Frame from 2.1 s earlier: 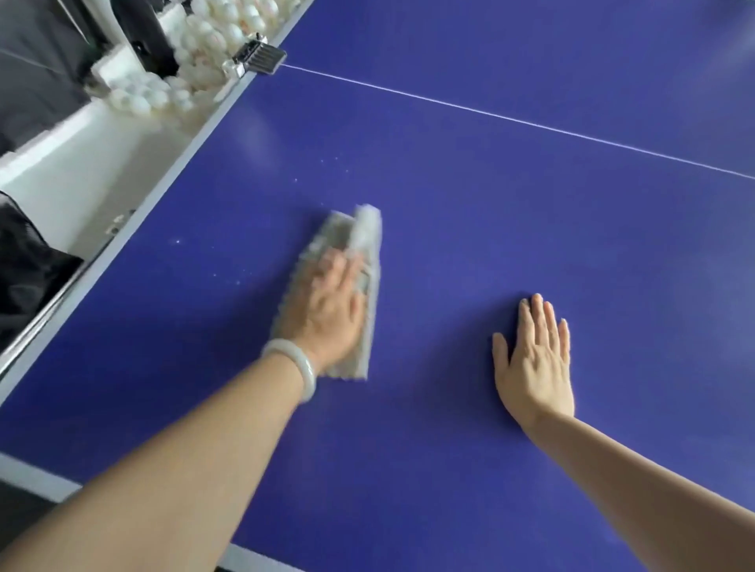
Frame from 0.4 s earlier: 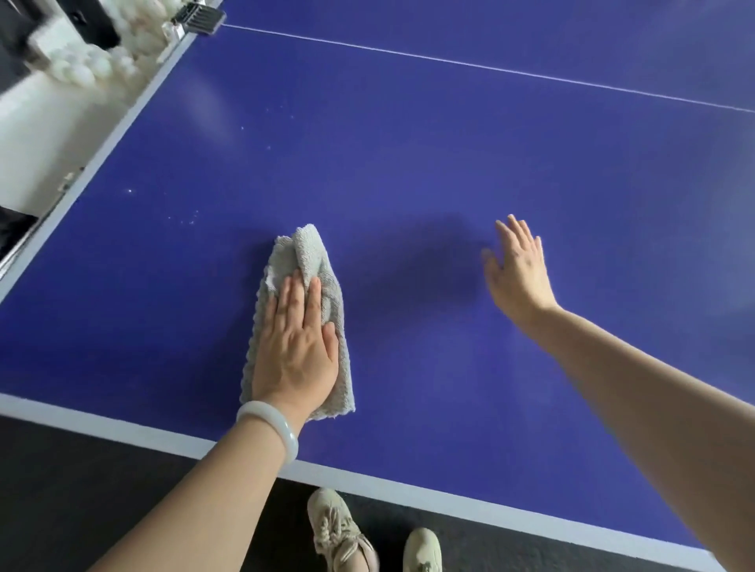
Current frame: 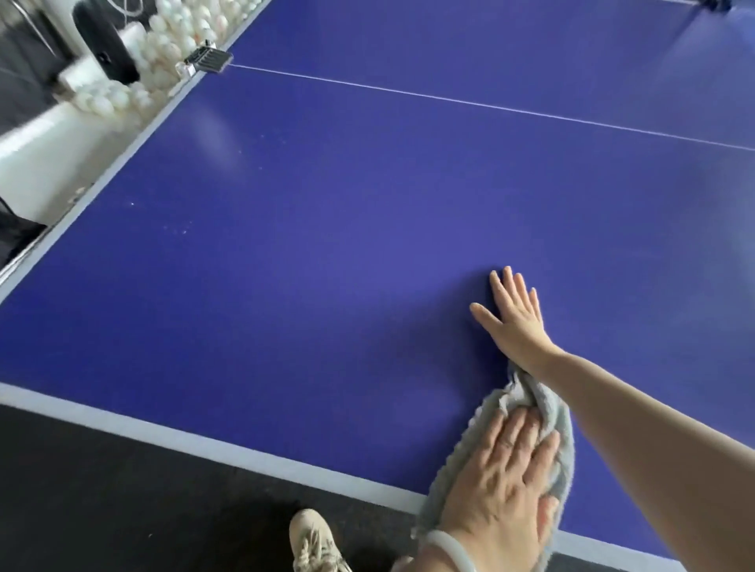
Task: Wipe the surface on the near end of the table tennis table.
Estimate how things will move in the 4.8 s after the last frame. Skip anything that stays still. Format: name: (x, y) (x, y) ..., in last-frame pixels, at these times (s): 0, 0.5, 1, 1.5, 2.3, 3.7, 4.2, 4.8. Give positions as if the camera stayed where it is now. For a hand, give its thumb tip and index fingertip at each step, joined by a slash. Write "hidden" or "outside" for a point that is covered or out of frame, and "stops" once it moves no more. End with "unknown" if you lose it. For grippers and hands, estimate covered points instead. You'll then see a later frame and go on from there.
grey cleaning cloth: (501, 472) (269, 362) (275, 366) (142, 325) (81, 342) (104, 380) (42, 368) (42, 328)
left hand: (539, 493)/(530, 427) (291, 349)/(277, 310) (293, 347)/(272, 304) (146, 308)/(141, 272) (80, 319)/(49, 296) (102, 356)/(56, 348) (52, 350)/outside (54, 307)/(22, 287)
right hand: (475, 303)/(494, 272) (474, 311)/(500, 275) (357, 287)/(365, 250) (315, 265)/(339, 240) (317, 265)/(339, 241) (271, 277)/(298, 249) stops

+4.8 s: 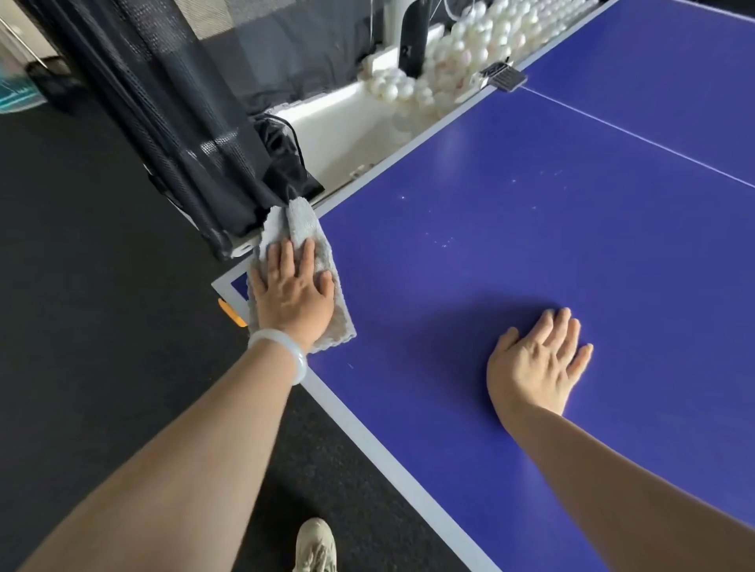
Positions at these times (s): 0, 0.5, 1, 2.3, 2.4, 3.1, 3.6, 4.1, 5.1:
grey cleaning cloth: (297, 281) (368, 338) (269, 280) (430, 348) (426, 348) (421, 221) (407, 217) (445, 211) (458, 242)
left hand: (321, 271)/(303, 240) (384, 329)/(388, 289) (275, 273)/(293, 243) (364, 247)/(362, 217) (339, 233)/(328, 204) (338, 231)/(337, 203) (337, 234)/(335, 205) (336, 232)/(335, 208) (408, 183)/(411, 163)
right hand: (520, 335)/(557, 315) (519, 337)/(555, 317) (514, 335)/(552, 316) (526, 324)/(540, 307) (450, 293)/(479, 270) (395, 182)/(401, 157) (380, 179)/(383, 154) (431, 177)/(439, 148) (444, 200)/(432, 176)

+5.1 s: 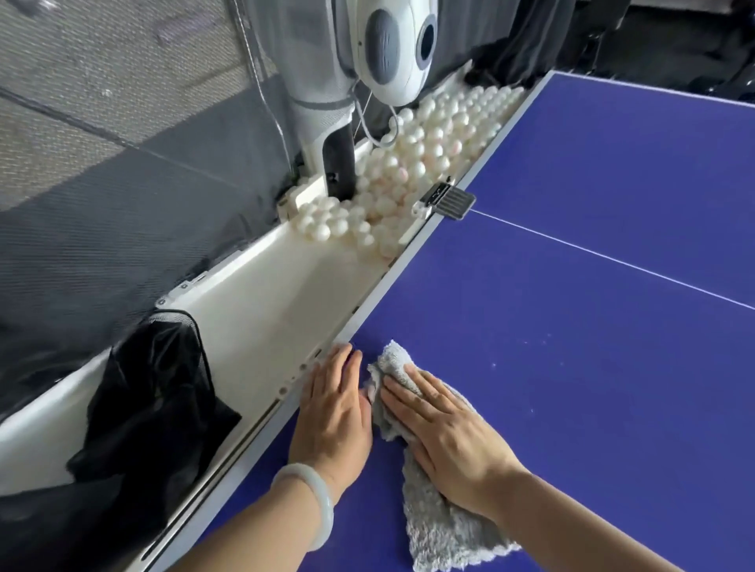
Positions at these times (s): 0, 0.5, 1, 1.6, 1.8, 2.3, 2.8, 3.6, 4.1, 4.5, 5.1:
grey cleaning cloth: (439, 466) (409, 351) (455, 389) (550, 381) (589, 372) (488, 386) (449, 288) (457, 259) (547, 285) (544, 353) (672, 514)
left hand: (356, 390)/(355, 354) (360, 385)/(354, 355) (356, 394)/(352, 357) (358, 394)/(351, 356) (359, 393)/(352, 355) (411, 351)/(407, 320) (424, 324)/(420, 296) (423, 326)/(417, 302) (421, 328)/(416, 296) (420, 329)/(414, 300) (573, 444)/(540, 413)
right hand: (408, 429)/(386, 384) (389, 330)/(377, 293) (462, 352)/(453, 315) (547, 337)/(536, 318) (586, 349)/(611, 320) (482, 365)/(478, 324) (432, 263)/(427, 238) (453, 240)/(452, 219) (551, 263)/(557, 238) (541, 338)/(551, 300) (668, 492)/(699, 446)

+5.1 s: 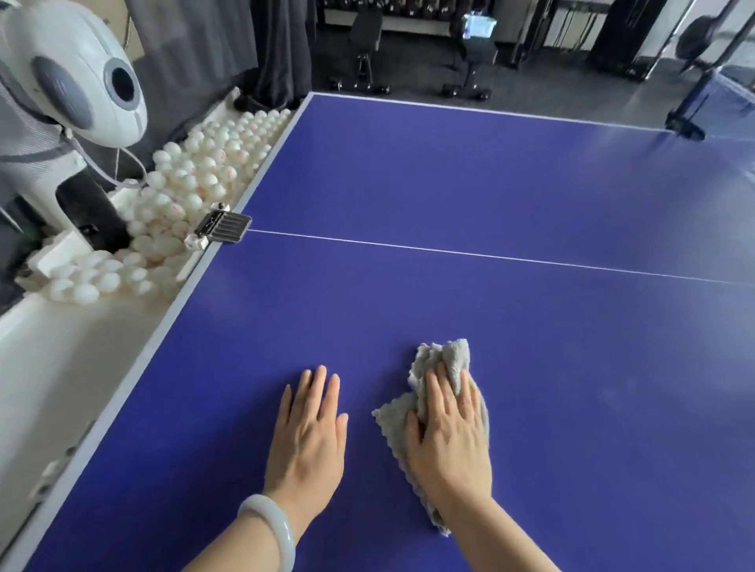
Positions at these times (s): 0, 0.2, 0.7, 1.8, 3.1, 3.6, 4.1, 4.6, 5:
grey cleaning cloth: (434, 422) (427, 449) (436, 456) (446, 502) (471, 529) (511, 504) outside outside outside
left hand: (340, 406)/(330, 390) (338, 405)/(328, 391) (339, 407)/(326, 391) (334, 412)/(331, 380) (403, 452)/(397, 407) (393, 449)/(398, 407) (385, 477)/(399, 450) outside/(346, 533) outside/(345, 533)
right hand: (416, 409)/(430, 365) (415, 443)/(415, 400) (426, 470)/(413, 441) (422, 494)/(414, 442) (444, 530)/(439, 472) (496, 485)/(506, 449) (711, 563)/(741, 522) outside outside

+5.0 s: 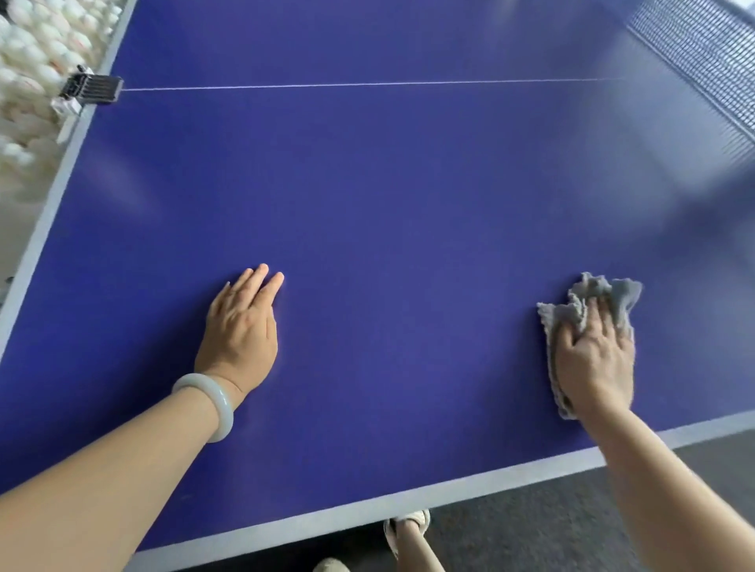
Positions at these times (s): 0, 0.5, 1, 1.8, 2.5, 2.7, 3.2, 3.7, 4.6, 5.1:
grey cleaning cloth: (587, 337) (390, 375) (588, 323) (551, 277) (636, 216) (560, 212) (609, 177) (594, 166) (553, 137) (723, 168)
left hand: (262, 309)/(272, 276) (260, 318)/(271, 281) (448, 261)/(445, 225) (450, 233)/(449, 208) (462, 229)/(453, 208) (460, 229)/(450, 209) (475, 211)/(463, 206) (525, 176)/(506, 161) (522, 176)/(506, 161) (516, 180)/(502, 162)
right hand: (578, 317)/(603, 298) (374, 370)/(372, 331) (574, 306)/(590, 277) (539, 270)/(534, 245) (624, 202)/(632, 184) (547, 196)/(554, 179) (596, 163)/(607, 150) (587, 167)/(566, 151) (545, 126)/(541, 108) (716, 150)/(728, 144)

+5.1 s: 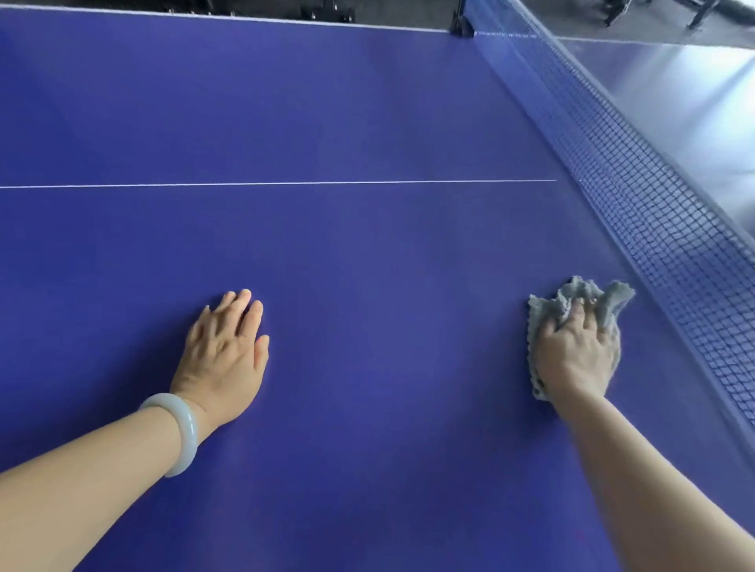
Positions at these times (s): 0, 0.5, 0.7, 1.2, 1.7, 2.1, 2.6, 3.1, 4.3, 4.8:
grey cleaning cloth: (574, 334) (573, 337) (573, 335) (568, 262) (536, 229) (444, 202) (573, 239) (609, 345) outside outside
left hand: (256, 344)/(248, 313) (424, 299)/(414, 261) (424, 288)/(415, 256) (424, 290)/(415, 259) (428, 284)/(416, 253) (427, 286)/(416, 258) (422, 291)/(413, 259) (415, 294)/(410, 275) (557, 467)/(570, 420) (563, 468)/(576, 420)
right hand: (559, 310)/(586, 296) (552, 318)/(567, 292) (553, 316)/(580, 293) (551, 244)/(574, 229) (518, 217)/(541, 202) (429, 196)/(428, 176) (559, 220)/(586, 216) (588, 324)/(625, 309) outside outside

